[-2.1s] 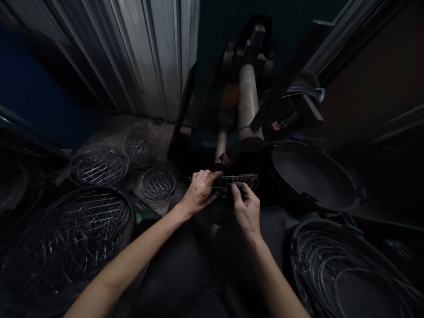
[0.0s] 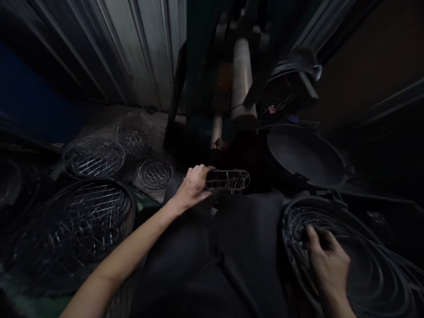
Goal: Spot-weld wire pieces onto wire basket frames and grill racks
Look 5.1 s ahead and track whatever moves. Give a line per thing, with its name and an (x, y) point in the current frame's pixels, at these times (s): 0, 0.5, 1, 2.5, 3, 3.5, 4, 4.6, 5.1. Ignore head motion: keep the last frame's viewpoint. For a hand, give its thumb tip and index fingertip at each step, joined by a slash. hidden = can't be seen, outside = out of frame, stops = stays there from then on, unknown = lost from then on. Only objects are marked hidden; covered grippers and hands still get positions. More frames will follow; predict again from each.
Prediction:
round wire basket frame: (222, 180) (226, 204) (227, 191) (216, 156) (215, 155) (216, 167) (222, 209) (227, 201) (223, 184)
left hand: (210, 187)/(215, 168) (209, 211)/(209, 179) (213, 198)/(218, 177) (208, 166)/(213, 152) (208, 163)/(213, 149) (211, 174)/(214, 156) (222, 224)/(232, 187) (207, 199)/(215, 180) (208, 187)/(201, 167)
right hand: (300, 226)/(300, 226) (280, 250)/(276, 246) (296, 228)/(295, 226) (224, 158)/(223, 162) (223, 156)/(222, 160) (272, 192)/(274, 189) (279, 247)/(276, 248) (295, 253)/(294, 252) (287, 262)/(279, 258)

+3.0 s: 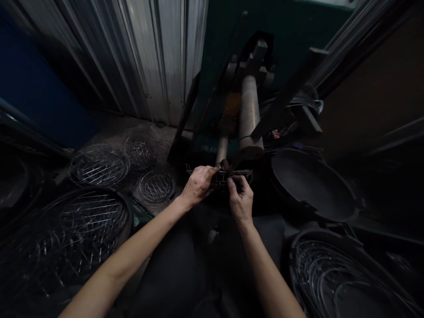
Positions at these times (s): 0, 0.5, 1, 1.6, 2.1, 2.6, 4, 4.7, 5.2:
round wire basket frame: (221, 178) (221, 190) (225, 237) (230, 227) (227, 208) (234, 204) (222, 185) (222, 177) (223, 214)
left hand: (214, 185)/(219, 171) (216, 196)/(220, 179) (224, 255)/(237, 214) (209, 223)/(219, 203) (212, 210)/(206, 187) (215, 208)/(213, 186) (213, 192)/(220, 177) (213, 182)/(220, 169) (228, 224)/(237, 203)
right hand: (230, 179)/(228, 183) (281, 225)/(282, 221) (288, 291)/(284, 291) (307, 301)/(305, 299) (298, 313)/(288, 306) (326, 296)/(324, 293) (229, 188)/(228, 191) (229, 180)/(227, 184) (313, 290)/(317, 296)

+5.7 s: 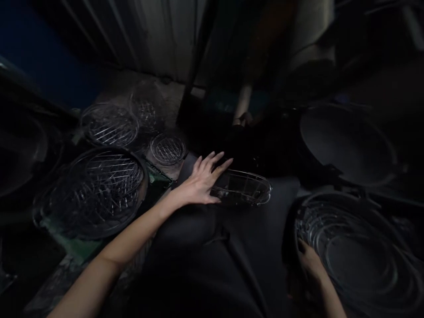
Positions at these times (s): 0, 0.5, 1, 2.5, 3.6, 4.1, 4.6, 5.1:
round wire basket frame: (238, 188) (245, 187) (249, 183) (242, 136) (253, 177) (237, 200) (227, 215) (227, 215)
round wire grill rack: hidden hidden hidden hidden hidden hidden (89, 210) (252, 227)
left hand: (225, 200)/(231, 157) (225, 197)/(235, 168) (227, 187)/(234, 164) (224, 140)/(243, 124) (236, 186)/(225, 152) (149, 188)/(144, 175) (104, 193)/(103, 190) (249, 191)/(244, 174)
right hand: (291, 241)/(286, 238) (301, 251)/(295, 242) (309, 248)/(307, 244) (250, 136)/(248, 141) unknown

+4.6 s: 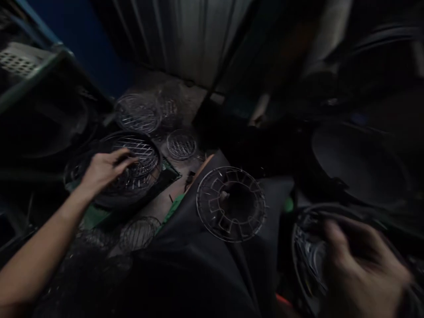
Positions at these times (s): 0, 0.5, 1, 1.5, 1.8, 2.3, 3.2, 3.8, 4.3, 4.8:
round wire grill rack: (127, 170) (258, 208) (247, 202) (245, 202) (244, 200) (243, 203) (244, 200) (239, 201) (233, 200) (233, 201)
left hand: (140, 159)/(138, 158) (261, 172)/(257, 162) (236, 172)/(243, 166) (238, 174)/(243, 161) (241, 175)/(243, 154) (240, 176)/(244, 157) (228, 178)/(238, 151) (221, 170)/(225, 144) (200, 174)/(198, 158) (203, 183)/(201, 163)

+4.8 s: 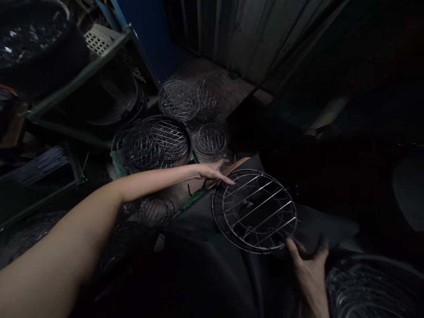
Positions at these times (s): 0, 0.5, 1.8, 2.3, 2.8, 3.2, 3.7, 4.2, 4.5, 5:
round wire basket frame: (254, 212) (257, 211) (313, 198) (276, 198) (271, 198) (318, 199) (334, 192) stops
round wire grill rack: (258, 210) (261, 211) (321, 198) (280, 198) (276, 198) (326, 199) (347, 192) stops
left hand: (231, 183)/(231, 160) (236, 184)/(230, 158) (302, 154)/(281, 123) (263, 161)/(249, 142) (259, 174)/(251, 150) (303, 160)/(305, 138) (324, 148)/(322, 129) (343, 132)/(317, 109) (350, 121)/(315, 108) (331, 155)/(325, 112)
right hand: (285, 233)/(321, 236) (289, 238)/(329, 238) (381, 236)/(423, 245) (310, 225)/(349, 232) (303, 226)/(342, 231) (378, 236)/outside (407, 226)/outside (395, 230)/outside (394, 233)/outside (400, 231)/outside

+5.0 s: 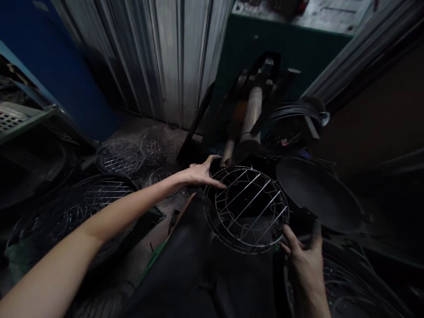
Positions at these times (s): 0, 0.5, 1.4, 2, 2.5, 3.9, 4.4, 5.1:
round wire basket frame: (246, 210) (250, 208) (243, 205) (245, 203) (241, 203) (240, 205) (252, 206) (254, 207)
round wire grill rack: (250, 207) (256, 204) (248, 201) (250, 198) (245, 199) (242, 202) (252, 201) (253, 202)
left hand: (227, 187)/(220, 157) (227, 181)/(226, 166) (226, 179)/(222, 156) (227, 175)/(227, 162) (226, 175)/(229, 161) (225, 171)/(227, 159) (224, 171)/(223, 158) (226, 174)/(227, 161)
right hand: (281, 224)/(314, 223) (287, 216)/(322, 215) (276, 220)/(304, 221) (278, 215)/(308, 214) (271, 222)/(301, 224) (257, 228)/(279, 230) (279, 217)/(301, 215) (275, 218)/(306, 217)

